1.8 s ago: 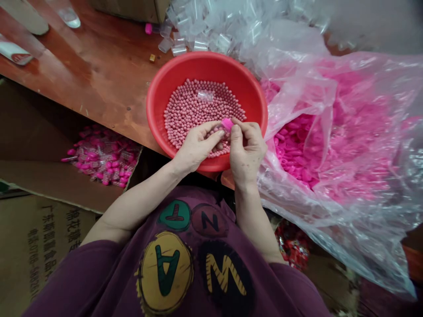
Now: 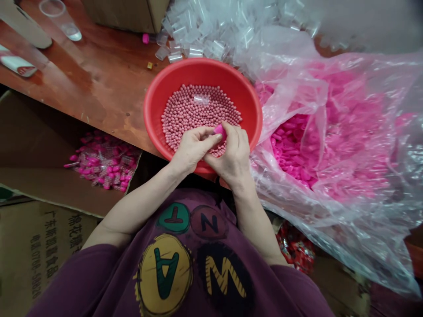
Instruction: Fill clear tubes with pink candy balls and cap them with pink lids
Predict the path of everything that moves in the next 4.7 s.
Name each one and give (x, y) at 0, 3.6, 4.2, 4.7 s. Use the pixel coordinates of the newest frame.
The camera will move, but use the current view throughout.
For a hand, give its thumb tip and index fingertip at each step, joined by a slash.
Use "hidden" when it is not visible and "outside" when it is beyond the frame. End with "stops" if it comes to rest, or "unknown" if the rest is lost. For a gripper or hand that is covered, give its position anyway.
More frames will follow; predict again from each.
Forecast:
clear plastic tube: (202, 100) (223, 127) (212, 131) (208, 133)
left hand: (230, 133)/(222, 134) (225, 135)/(225, 135) (222, 132)/(215, 139) (222, 135)/(216, 140)
right hand: (207, 143)/(216, 121) (230, 128)/(225, 121) (216, 136)/(216, 136) (215, 139)/(215, 137)

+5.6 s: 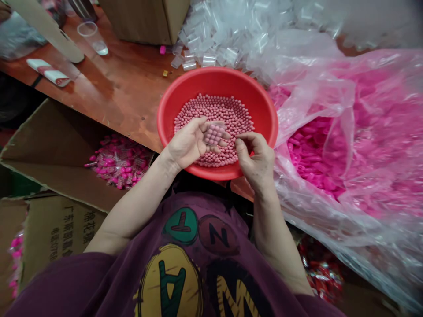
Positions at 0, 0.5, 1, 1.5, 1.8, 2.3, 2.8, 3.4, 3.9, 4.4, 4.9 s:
pink lid: hidden hidden hidden hidden hidden hidden (283, 130) (228, 124) (221, 131) stops
left hand: (204, 117)/(227, 124) (213, 126)/(221, 128) (214, 126)/(220, 129) (215, 126)/(219, 129) (215, 126)/(219, 129) (213, 126)/(222, 128) (223, 131)/(226, 129) (224, 130)/(227, 127) (226, 130)/(224, 136) (226, 128)/(223, 134) (221, 130)/(219, 134)
right hand: (239, 142)/(236, 139) (278, 154)/(273, 150) (296, 144)/(294, 141) (292, 149)/(289, 147) (301, 143)/(300, 140) (301, 159)/(292, 150) (282, 134)/(281, 125) (230, 128)/(227, 119) (224, 135)/(213, 131) (233, 127)/(236, 108) (207, 144)/(215, 122)

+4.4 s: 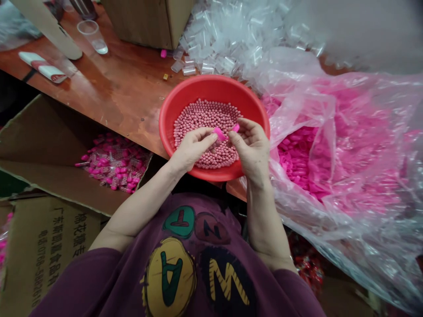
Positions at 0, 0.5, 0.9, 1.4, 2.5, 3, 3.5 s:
handful of empty clear tubes: hidden hidden hidden hidden (225, 69) (224, 64) (213, 72)
right hand: (231, 132)/(233, 114) (205, 147)/(213, 126) (202, 146)/(210, 126) (196, 150)/(193, 143) (234, 61)/(246, 62) unknown

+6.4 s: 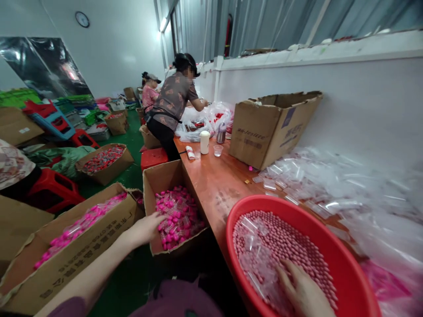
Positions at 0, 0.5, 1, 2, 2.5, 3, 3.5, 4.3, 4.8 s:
clear plastic tube: hidden hidden hidden hidden (297, 261) (278, 261) (282, 264) (274, 266) (272, 280)
right hand: (280, 266)/(274, 266) (278, 266)/(275, 268) (279, 268)/(281, 253) (318, 271)/(312, 263) (338, 284)/(335, 274) (286, 272)/(280, 256) (276, 267)/(282, 265) (287, 276)/(284, 265) outside

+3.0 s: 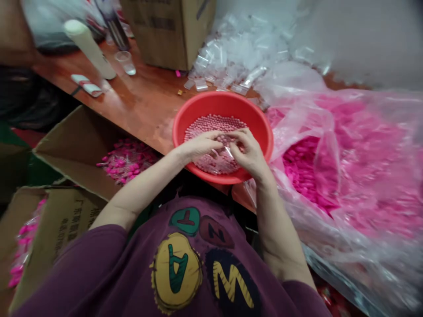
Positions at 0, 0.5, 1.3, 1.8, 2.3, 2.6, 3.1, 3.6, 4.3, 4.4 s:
clear plastic tube: (223, 141) (226, 140) (221, 146) (222, 156) (220, 155) (220, 158) (226, 148) (222, 150) (226, 152) (225, 154)
pink lid: hidden hidden hidden hidden hidden (289, 154) (234, 140) (225, 142) (230, 145) (228, 145)
left hand: (222, 148)/(229, 143) (238, 137)/(226, 144) (224, 130)/(234, 143) (230, 145)/(230, 150) (227, 145)/(227, 147) (233, 147)/(228, 147) stops
right hand: (230, 144)/(223, 136) (222, 146)/(226, 142) (230, 146)/(227, 140) (307, 170)/(298, 168) (289, 154)/(289, 153) (306, 150)/(299, 156) (233, 143)/(235, 140) (230, 145)/(223, 140) (223, 155)/(226, 138) (216, 159)/(223, 138)

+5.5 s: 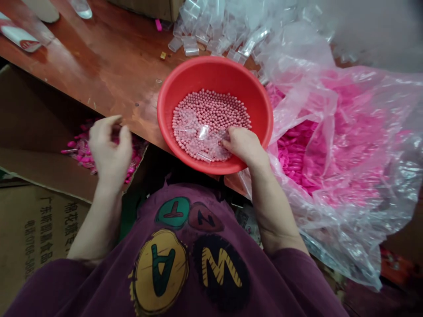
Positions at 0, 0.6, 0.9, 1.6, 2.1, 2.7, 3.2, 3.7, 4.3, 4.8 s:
clear plastic tube: (223, 136) (227, 116) (231, 119) (243, 128) (218, 142) (212, 133) (217, 138) (217, 142) (213, 127) (227, 131)
pink lid: hidden hidden hidden hidden hidden hidden hidden hidden (229, 132) (242, 125)
right hand: (227, 139)/(226, 139) (228, 129)/(226, 121) (286, 138)/(280, 134) (284, 131)/(277, 124) (225, 147)/(223, 138) (247, 140)/(245, 138) (286, 144)/(281, 141) (294, 144)/(290, 139) (234, 137)/(232, 127) (244, 132)/(241, 124)

